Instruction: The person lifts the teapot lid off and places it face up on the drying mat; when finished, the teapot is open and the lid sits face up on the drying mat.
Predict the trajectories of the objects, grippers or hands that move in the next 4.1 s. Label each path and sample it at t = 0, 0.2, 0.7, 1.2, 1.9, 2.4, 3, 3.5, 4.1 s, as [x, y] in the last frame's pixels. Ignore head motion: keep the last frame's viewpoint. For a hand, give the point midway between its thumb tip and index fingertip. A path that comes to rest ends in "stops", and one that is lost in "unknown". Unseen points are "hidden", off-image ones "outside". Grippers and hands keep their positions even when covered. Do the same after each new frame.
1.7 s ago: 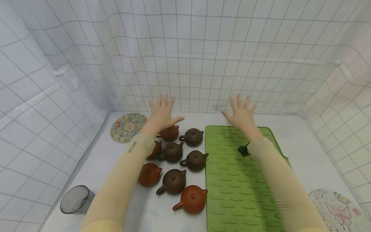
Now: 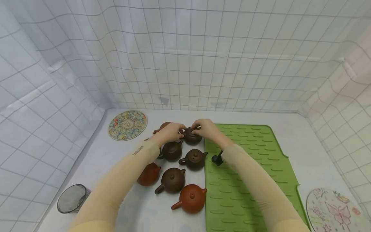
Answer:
small dark brown teapot lid: [192, 131] [192, 131] [192, 128] [223, 123] [229, 133] stops
right hand: [185, 130] [186, 131] [188, 126] [218, 122] [225, 129] [223, 131] [224, 130] [224, 129] [217, 126]

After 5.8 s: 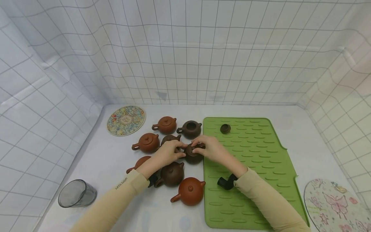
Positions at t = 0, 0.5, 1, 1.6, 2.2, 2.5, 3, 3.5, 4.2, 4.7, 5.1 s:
dark brown teapot lid: [193, 149] [195, 144] [218, 135] [229, 138] [228, 140] stops
left hand: [181, 151] [181, 151] [182, 150] [182, 150] [182, 150] [182, 150] [182, 150] [182, 150] [180, 157] [177, 191] [176, 193]
right hand: [186, 149] [191, 142] [214, 132] [226, 132] [225, 135] [224, 136] [224, 135] [225, 133] [211, 142] [185, 178] [182, 190]

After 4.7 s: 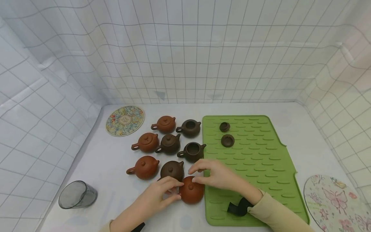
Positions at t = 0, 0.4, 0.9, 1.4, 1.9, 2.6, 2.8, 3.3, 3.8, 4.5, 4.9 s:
wide red clay teapot lid: [191, 187] [190, 186] [190, 186] [193, 185] [225, 156] [234, 155] [233, 156] [232, 160] stops
left hand: [177, 190] [176, 192] [176, 191] [177, 193] [178, 192] [178, 192] [177, 192] [178, 192] [178, 193] [168, 182] [159, 176]
right hand: [185, 177] [181, 189] [183, 190] [187, 182] [220, 152] [230, 148] [228, 150] [226, 153] [226, 154] [219, 143] [185, 149]

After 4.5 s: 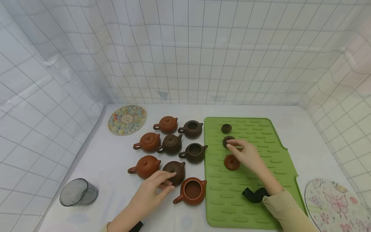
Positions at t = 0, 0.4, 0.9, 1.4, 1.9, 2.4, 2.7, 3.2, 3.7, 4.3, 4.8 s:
wide dark brown teapot lid: [173, 169] [173, 169] [173, 169] [173, 168] [173, 167] [180, 162] [193, 153] [221, 138] [246, 129] stops
left hand: [170, 181] [161, 176] stops
right hand: [221, 144] [187, 149] [164, 169] [165, 171] [165, 170] [175, 158] [189, 148] [216, 133] [245, 124] [244, 126] [243, 126]

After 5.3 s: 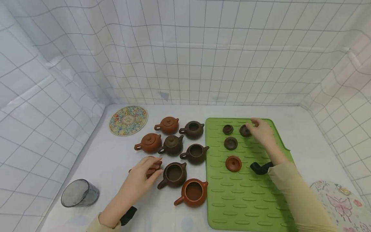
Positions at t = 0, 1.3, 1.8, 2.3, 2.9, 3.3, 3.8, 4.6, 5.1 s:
dark brown teapot lid: [172, 142] [172, 142] [172, 141] [173, 138] [208, 131] [236, 131] [250, 143] [250, 149] [249, 150]
left hand: [157, 164] [159, 145] [160, 144] [160, 144] stops
right hand: [241, 121] [163, 140] [164, 141] [168, 135] [205, 128] [230, 125] [245, 137] [243, 142] [239, 134]

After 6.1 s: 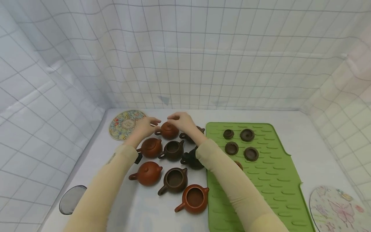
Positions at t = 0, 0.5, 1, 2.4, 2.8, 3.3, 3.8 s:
small red clay teapot lid: [169, 126] [168, 126] [168, 126] [218, 125] [247, 148] [257, 169] [256, 173]
right hand: [162, 120] [162, 125] [162, 125] [211, 125] [241, 142] [250, 163] [249, 167]

